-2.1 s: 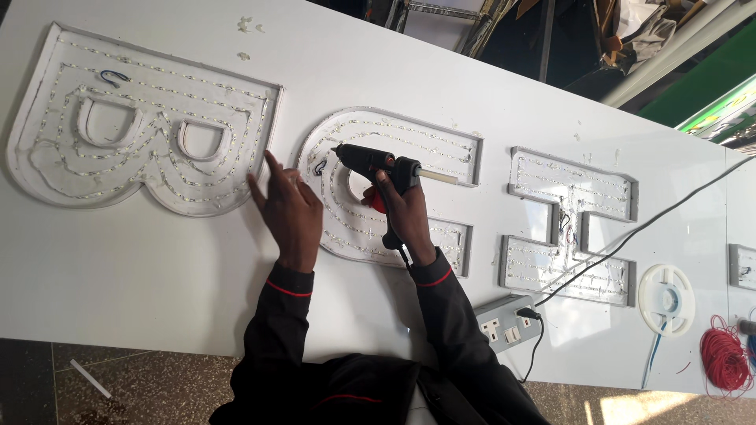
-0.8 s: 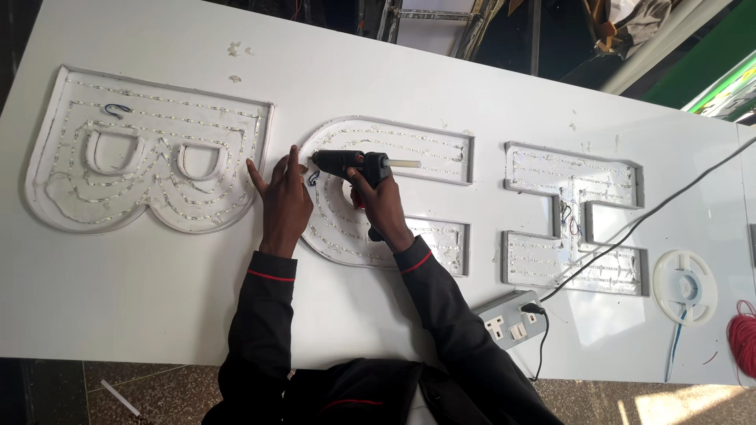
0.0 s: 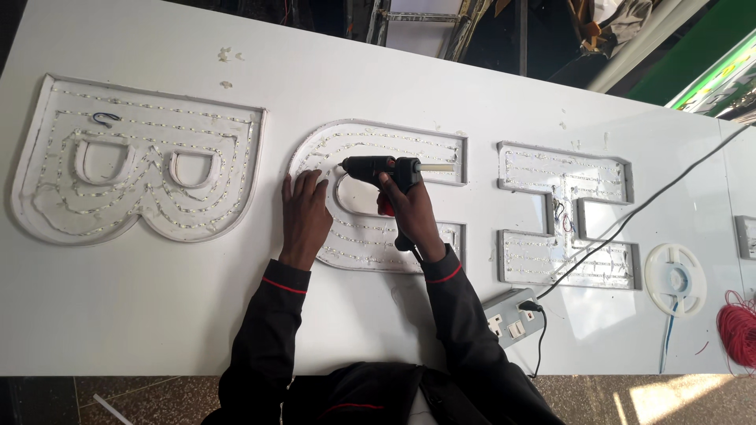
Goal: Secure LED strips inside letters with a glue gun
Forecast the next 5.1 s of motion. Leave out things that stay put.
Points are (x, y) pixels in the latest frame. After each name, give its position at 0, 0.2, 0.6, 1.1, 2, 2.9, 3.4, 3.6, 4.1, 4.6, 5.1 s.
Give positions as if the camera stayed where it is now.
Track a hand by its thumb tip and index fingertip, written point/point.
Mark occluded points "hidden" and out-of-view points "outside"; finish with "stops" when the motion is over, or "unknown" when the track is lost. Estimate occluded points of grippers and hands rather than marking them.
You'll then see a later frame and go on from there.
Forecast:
black hot glue gun: (385, 171) (378, 170) (374, 168) (378, 158) (373, 144) (412, 157) (419, 151) (417, 149) (430, 155) (427, 173) (461, 172)
left hand: (320, 198)/(327, 184) (319, 204)/(326, 183) (318, 206)/(324, 183) (312, 196)/(316, 195) (330, 182)/(332, 178) (376, 168)/(366, 143) (373, 168)/(364, 143) (374, 168)/(363, 143) (369, 176)/(363, 148) (381, 187)/(372, 152) (384, 194)/(370, 159)
right hand: (381, 173)/(382, 179) (369, 173)/(380, 179) (364, 174)/(381, 178) (369, 161)/(383, 167) (363, 149)/(382, 151) (405, 163)/(417, 167) (410, 155)/(422, 162) (406, 155)/(420, 162) (417, 156)/(428, 163) (417, 176)/(427, 183) (446, 178)/(452, 178)

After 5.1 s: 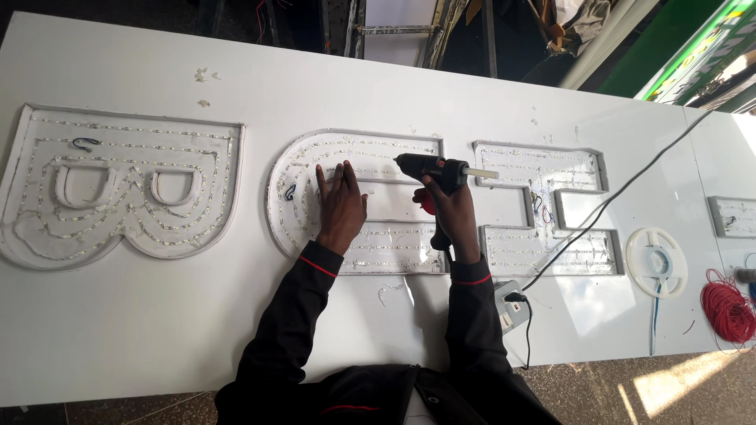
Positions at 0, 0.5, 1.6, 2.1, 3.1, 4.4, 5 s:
black hot glue gun: (435, 169) (437, 182) (427, 168) (427, 157) (455, 179) (455, 158) (459, 184)
left hand: (365, 197)/(349, 164) (395, 203)/(386, 168) (403, 207)/(383, 171) (400, 207)/(382, 173) (397, 204)/(382, 173) (400, 211)/(382, 172) (399, 212)/(382, 173)
right hand: (421, 176)/(428, 176) (431, 184)/(429, 192) (420, 167)/(428, 179) (420, 157)/(432, 168) (450, 181)/(451, 190) (451, 157)/(460, 166) (452, 184)/(464, 193)

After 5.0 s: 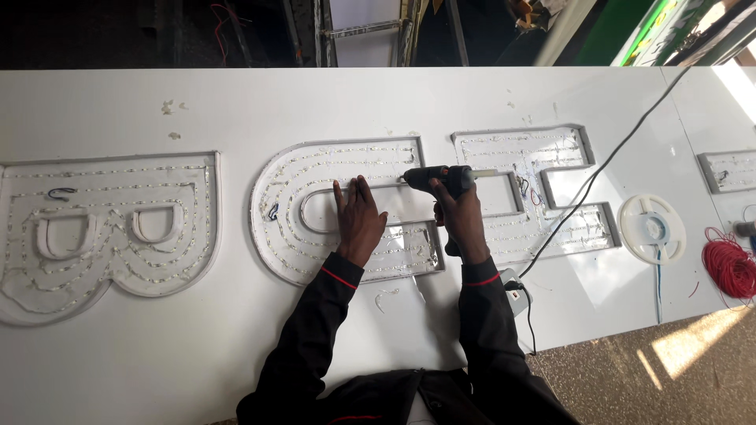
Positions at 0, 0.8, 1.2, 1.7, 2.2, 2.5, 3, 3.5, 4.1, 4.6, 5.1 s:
black hot glue gun: (439, 179) (456, 180) (456, 178) (456, 186) (483, 229) (502, 243) (471, 247) (383, 268) (315, 282) (233, 271) (206, 284)
grey power strip: (512, 295) (512, 295) (512, 295) (512, 295) (476, 320) (490, 327) (435, 336) (340, 346) (291, 334) (275, 327) (275, 327)
left hand: (385, 215)/(362, 178) (387, 215)/(362, 179) (386, 213)/(361, 177) (386, 214)/(362, 177) (467, 326)/(458, 274) (479, 338)/(476, 294) (404, 359)/(418, 302) (321, 372)/(330, 313) (276, 358)/(282, 307) (268, 350)/(224, 312) (176, 336)/(163, 299)
right hand: (431, 181)/(446, 187) (448, 182)/(464, 192) (448, 178)/(464, 189) (446, 186)/(462, 196) (479, 235)/(474, 236) (492, 252)/(489, 245) (467, 256)/(453, 270) (385, 285)/(374, 284) (313, 308)/(307, 315) (227, 294)/(223, 295) (201, 297)/(208, 302)

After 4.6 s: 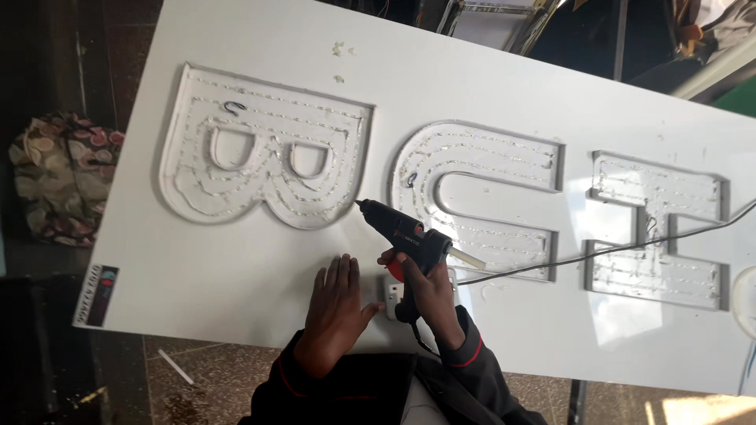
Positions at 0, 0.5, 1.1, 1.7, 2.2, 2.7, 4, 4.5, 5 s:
black hot glue gun: (405, 233) (361, 234) (344, 241) (347, 243) (354, 238) (365, 238) (350, 213) (364, 219) (371, 181)
left hand: (382, 306)/(353, 260) (316, 271)/(310, 234) (296, 262)/(297, 223) (290, 265)/(295, 226) (314, 213)/(324, 190) (304, 228)/(321, 196) (304, 227)/(294, 190) stops
right hand: (399, 252)/(388, 251) (357, 245)/(356, 250) (338, 250)/(342, 264) (331, 255)/(331, 261) (341, 248)/(333, 253) (349, 249)/(342, 251) (349, 220)/(346, 225) (367, 222)/(362, 227) (364, 185)/(367, 190)

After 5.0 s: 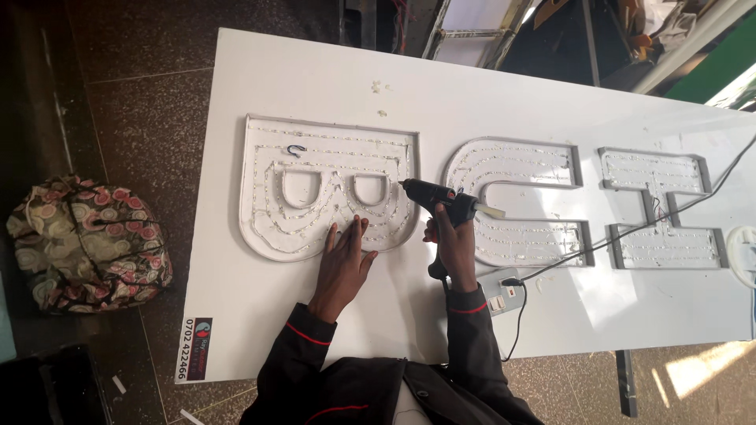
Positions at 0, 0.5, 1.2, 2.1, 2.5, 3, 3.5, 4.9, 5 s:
black hot glue gun: (441, 198) (431, 203) (444, 195) (444, 195) (444, 189) (415, 171) (430, 166) (405, 164) (403, 163)
left hand: (377, 252)/(361, 219) (375, 253)/(361, 219) (374, 252)/(361, 218) (375, 252)/(361, 219) (377, 246)/(358, 212) (384, 179)/(355, 148) (385, 184)/(356, 152) (363, 186)/(341, 155) (354, 179)/(337, 148)
right hand: (437, 203)/(435, 208) (432, 208)/(428, 210) (441, 199)/(437, 201) (436, 201)/(443, 205) (433, 198)/(437, 193) (413, 176)/(410, 181) (423, 172)/(426, 176) (398, 166)/(401, 175) (396, 164)/(400, 172)

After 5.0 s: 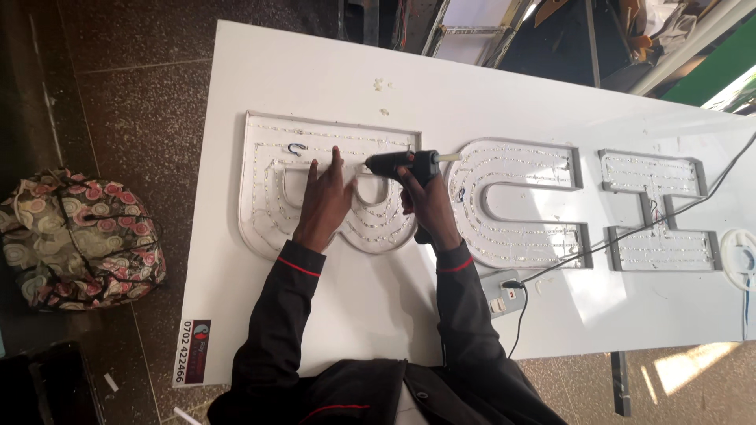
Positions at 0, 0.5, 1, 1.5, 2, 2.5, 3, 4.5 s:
black hot glue gun: (404, 165) (384, 184) (378, 181) (379, 179) (374, 166) (372, 145) (366, 149) (353, 155)
left hand: (354, 180)/(337, 149) (335, 179)/(328, 161) (333, 180)/(328, 182) (335, 181)/(330, 183) (334, 183)/(331, 183) (337, 183)/(333, 179) (332, 173)/(331, 169) (311, 166)/(299, 147)
right hand: (397, 167)/(401, 175) (375, 186)/(387, 194) (371, 187)/(385, 189) (372, 184)/(377, 188) (366, 170)/(383, 176) (366, 150)/(381, 156) (358, 158)/(377, 161) (348, 162)/(355, 159)

